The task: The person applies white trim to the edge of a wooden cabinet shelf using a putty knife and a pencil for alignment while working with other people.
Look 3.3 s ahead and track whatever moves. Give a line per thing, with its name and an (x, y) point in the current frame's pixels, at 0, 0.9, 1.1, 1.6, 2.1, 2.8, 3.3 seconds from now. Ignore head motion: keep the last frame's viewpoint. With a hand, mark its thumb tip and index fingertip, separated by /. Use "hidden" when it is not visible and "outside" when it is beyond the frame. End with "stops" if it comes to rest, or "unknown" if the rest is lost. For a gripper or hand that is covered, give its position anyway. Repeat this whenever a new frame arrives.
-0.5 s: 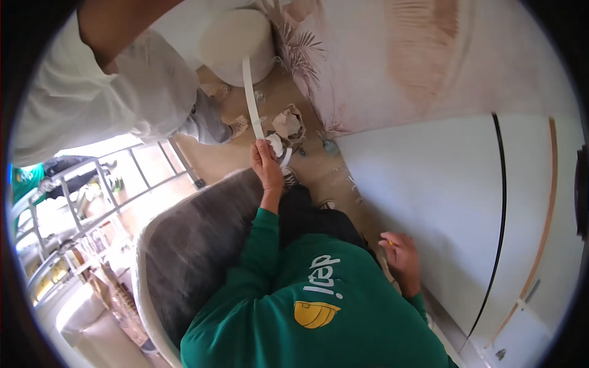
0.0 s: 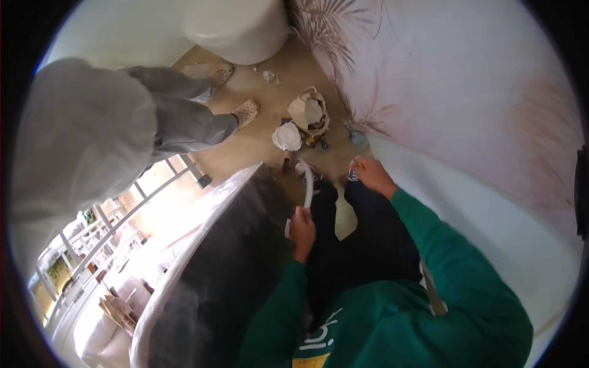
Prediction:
white trim strip: (309, 187) (317, 199) (320, 196) (315, 198) stops
brown paper bag: (309, 112) (310, 118) (305, 115) (305, 115) (305, 115) (299, 117) (299, 120)
crumpled white rag: hidden hidden (300, 126) (315, 138) (329, 150) (340, 131) (340, 131)
left hand: (307, 208)/(307, 213) (306, 221)/(306, 224) (306, 222)/(305, 226) (302, 219)/(302, 223) stops
right hand: (354, 164)/(355, 168) (295, 137)/(293, 136) (300, 117)/(293, 116) (304, 122)/(306, 120) (336, 144)/(335, 145) (286, 128)/(285, 128) (307, 120)/(307, 120)

